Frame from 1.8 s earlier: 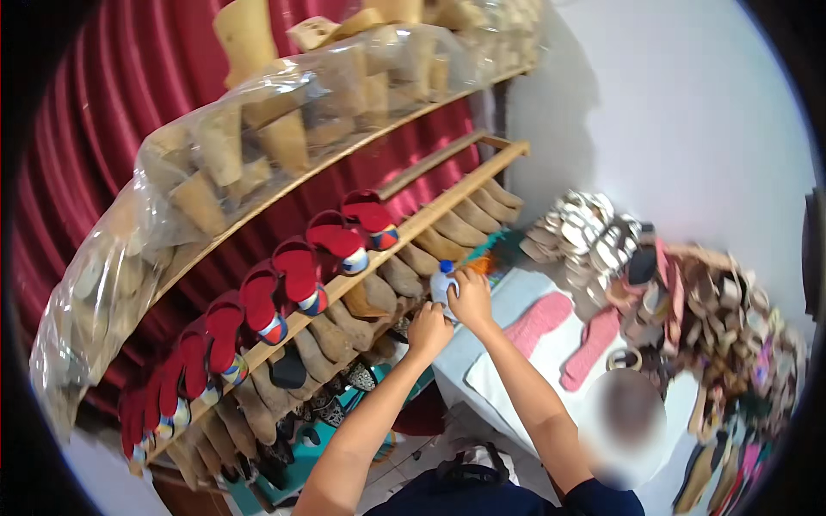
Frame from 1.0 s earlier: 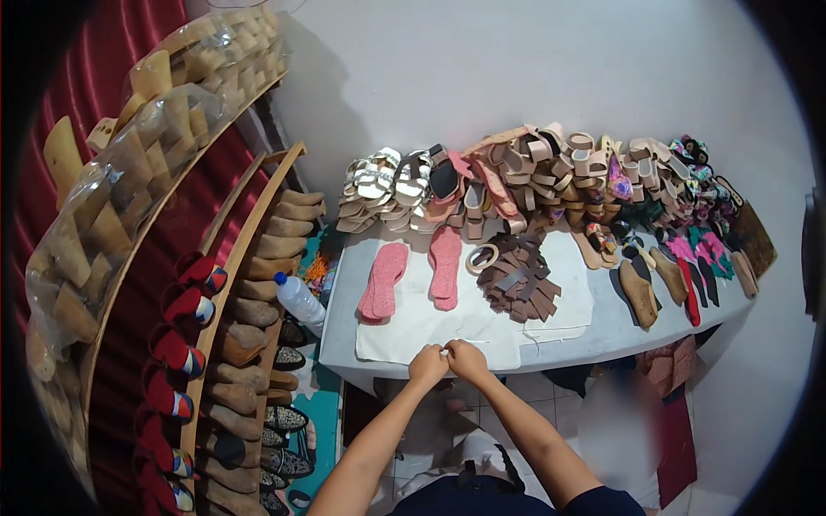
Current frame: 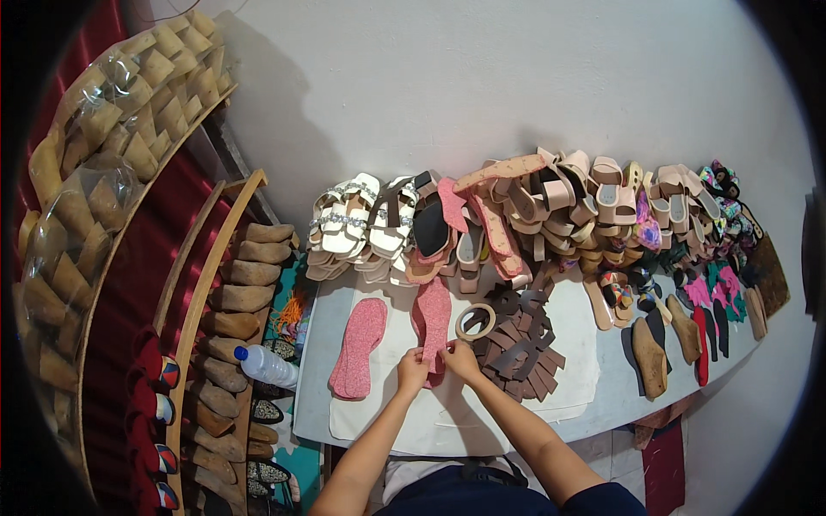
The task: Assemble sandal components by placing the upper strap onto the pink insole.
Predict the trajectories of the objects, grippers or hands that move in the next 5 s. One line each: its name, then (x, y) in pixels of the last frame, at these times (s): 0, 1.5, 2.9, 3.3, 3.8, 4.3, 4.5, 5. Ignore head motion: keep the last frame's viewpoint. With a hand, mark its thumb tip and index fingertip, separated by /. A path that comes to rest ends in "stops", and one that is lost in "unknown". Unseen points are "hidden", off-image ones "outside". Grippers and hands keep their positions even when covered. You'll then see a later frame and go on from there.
pink insole with tan underside: (434, 329) (457, 334) (432, 364) (440, 364) (451, 354) (457, 372) stops
dark brown H-shaped upper strap: hidden hidden hidden (523, 333) (505, 315) (476, 321) (478, 294) (469, 308)
left hand: (429, 359)/(423, 349) (419, 365)/(418, 356) (432, 367)/(442, 360) (440, 359)/(449, 362) (451, 352)/(456, 348) (462, 371)/(464, 360) (458, 366)/(460, 355) (467, 374)/(462, 357)
right hand: (440, 352)/(449, 345) (463, 357)/(461, 339) (524, 352)/(514, 333) (531, 349)/(526, 341) (511, 310)/(510, 301) (484, 311)/(479, 304) (488, 307)/(485, 292) (484, 313)/(487, 307)

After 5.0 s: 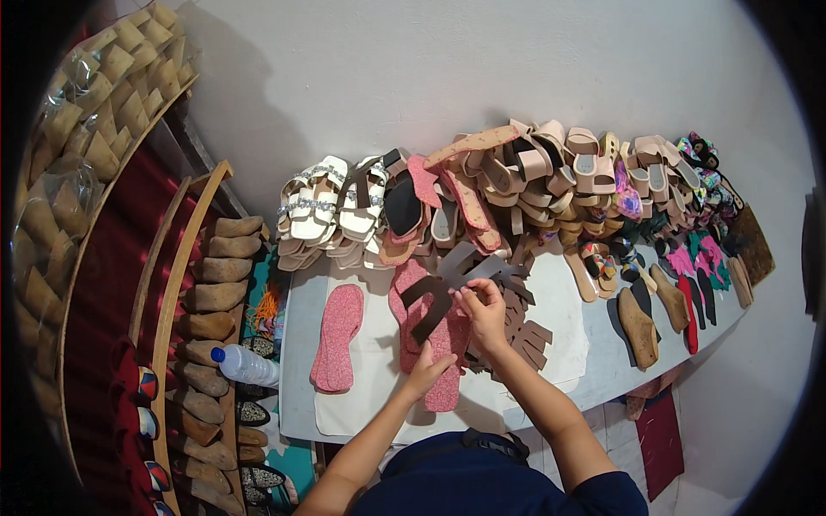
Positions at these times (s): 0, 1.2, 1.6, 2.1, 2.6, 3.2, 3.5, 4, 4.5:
pink insole with tan underside: (443, 353) (436, 339) (440, 338) (442, 340) (445, 341) (444, 342) (443, 342) (440, 339) (422, 331)
dark brown H-shaped upper strap: (448, 286) (426, 325) (434, 316) (437, 322) (443, 328) (442, 326) (442, 326) (437, 323) (414, 310)
left hand: (451, 356)/(445, 338) (425, 335)/(451, 343) (422, 335)/(453, 343) (420, 333)/(454, 343) (430, 335)/(460, 344) (430, 334)/(456, 343) (431, 335)/(456, 342) (425, 331)/(454, 339) (400, 322)/(435, 329)
right hand: (464, 290)/(467, 284) (470, 298)/(465, 291) (483, 288)/(484, 286) (479, 299)/(476, 292) (475, 297)/(469, 293) (471, 297)/(465, 293) (470, 297)/(471, 281) (470, 293)/(469, 279) (470, 329)/(465, 303)

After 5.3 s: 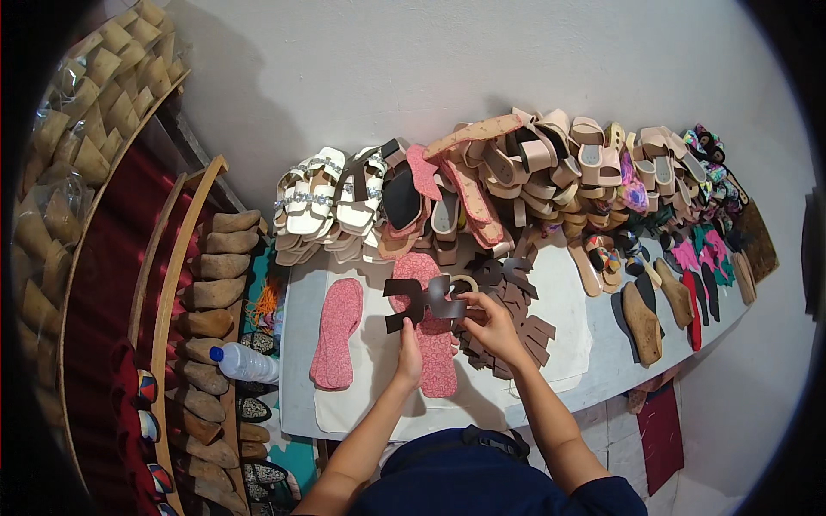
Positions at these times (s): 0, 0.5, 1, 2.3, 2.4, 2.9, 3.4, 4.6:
pink insole with tan underside: (431, 332) (435, 331) (436, 330) (455, 324) (455, 325) (450, 326) (447, 328) (442, 324)
dark brown H-shaped upper strap: (426, 301) (433, 302) (436, 305) (454, 308) (455, 307) (440, 306) (433, 304) (492, 286)
left hand: (405, 318)/(445, 322) (407, 318)/(447, 323) (406, 320)/(446, 325) (406, 307)/(398, 294) (408, 304)/(404, 293) (397, 302)/(394, 297) (390, 295)/(386, 290) (444, 340)/(437, 338)
right hand: (463, 321)/(462, 299) (461, 320)/(460, 298) (462, 321)/(459, 298) (472, 311)/(471, 297) (471, 309)/(471, 296) (465, 310)/(464, 296) (462, 313)/(462, 299) (480, 294)/(490, 279)

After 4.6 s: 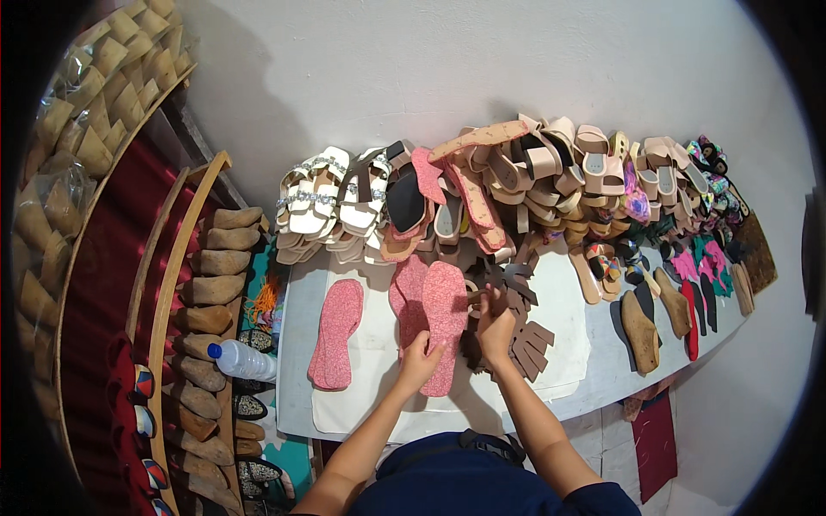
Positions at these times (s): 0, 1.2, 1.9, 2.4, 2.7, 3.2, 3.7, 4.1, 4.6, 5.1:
pink insole with tan underside: (443, 328) (445, 328) (445, 326) (453, 332) (455, 331) (442, 340) (440, 342) (442, 342) (445, 331) (434, 306)
dark brown H-shaped upper strap: (494, 292) (504, 297) (509, 301) (509, 301) (511, 299) (499, 301) (486, 287) (472, 277) (471, 274) (440, 292)
left hand: (445, 344)/(437, 341) (445, 343)/(447, 338) (446, 344)/(446, 338) (455, 347)/(450, 349) (438, 334)/(433, 338) (425, 313)/(434, 306) (416, 310)/(427, 304) (413, 309)/(421, 301) (413, 308)/(415, 301) (416, 319)/(410, 293)
right hand: (482, 299)/(493, 284) (487, 289)/(491, 280) (470, 295)/(485, 281) (469, 294)/(480, 284) (468, 295)/(490, 280) (455, 310)/(458, 303) (463, 314)/(458, 305) (458, 313)/(457, 300) (456, 317)/(459, 295) (469, 314)/(464, 287)

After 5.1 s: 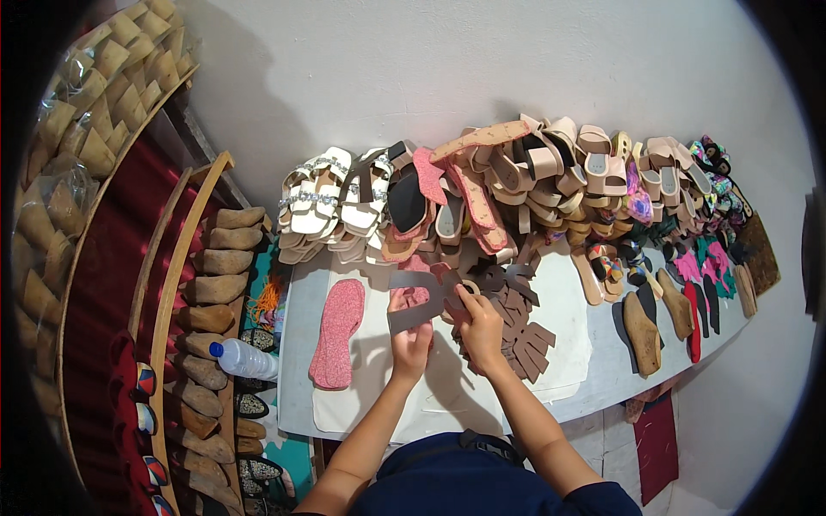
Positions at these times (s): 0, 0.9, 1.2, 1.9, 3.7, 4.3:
pink insole with tan underside: (432, 307) (455, 330) (451, 331) (449, 332) (444, 334) (441, 332)
dark brown H-shaped upper strap: (439, 293) (452, 291) (445, 295) (449, 295) (444, 303) (432, 309)
left hand: (414, 320)/(408, 293) (405, 313)/(406, 309) (409, 316)/(411, 309) (432, 325)/(429, 308) (426, 327)/(427, 317) (424, 328)/(421, 317)
right hand: (468, 314)/(462, 287) (473, 309)/(477, 288) (471, 311)/(473, 294) (469, 314)/(472, 298) (461, 318)/(468, 305) (456, 322)/(453, 309)

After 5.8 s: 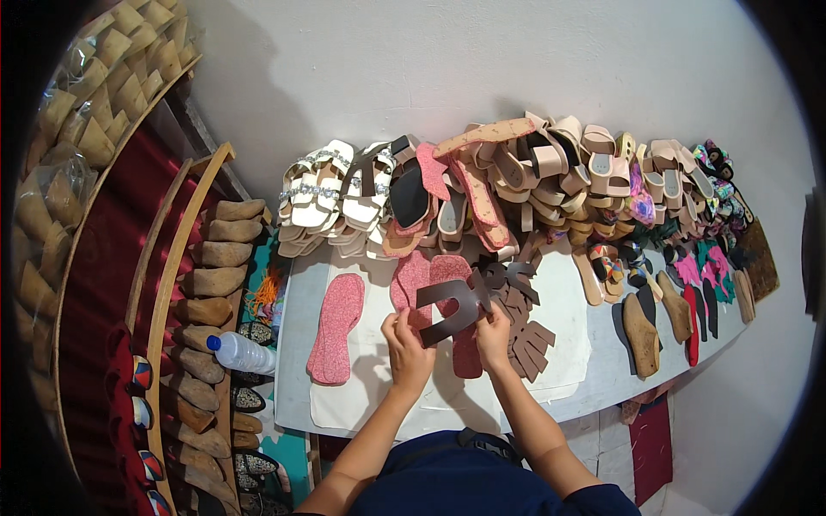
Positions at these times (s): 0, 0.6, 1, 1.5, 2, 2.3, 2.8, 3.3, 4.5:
pink insole with tan underside: (461, 321) (452, 326) (445, 329) (443, 330) (446, 329) (448, 329) (453, 331) (449, 334) (447, 339)
dark brown H-shaped upper strap: (465, 306) (451, 293) (443, 294) (440, 296) (445, 302) (444, 299) (445, 303) (439, 308) (439, 310)
left hand: (437, 337)/(407, 310) (418, 326)/(415, 315) (419, 323)/(421, 318) (426, 322)/(425, 315) (430, 329)/(428, 317) (430, 325)/(431, 318) (397, 299)/(406, 293) (402, 304)/(406, 297) (417, 312)/(423, 302)
right hand: (477, 303)/(472, 304) (468, 310)/(465, 303) (462, 312)/(457, 306) (459, 314)/(456, 309) (458, 318)/(453, 312) (458, 315)/(451, 309) (459, 315)/(452, 308) (454, 319)/(445, 312) (452, 321)/(445, 318)

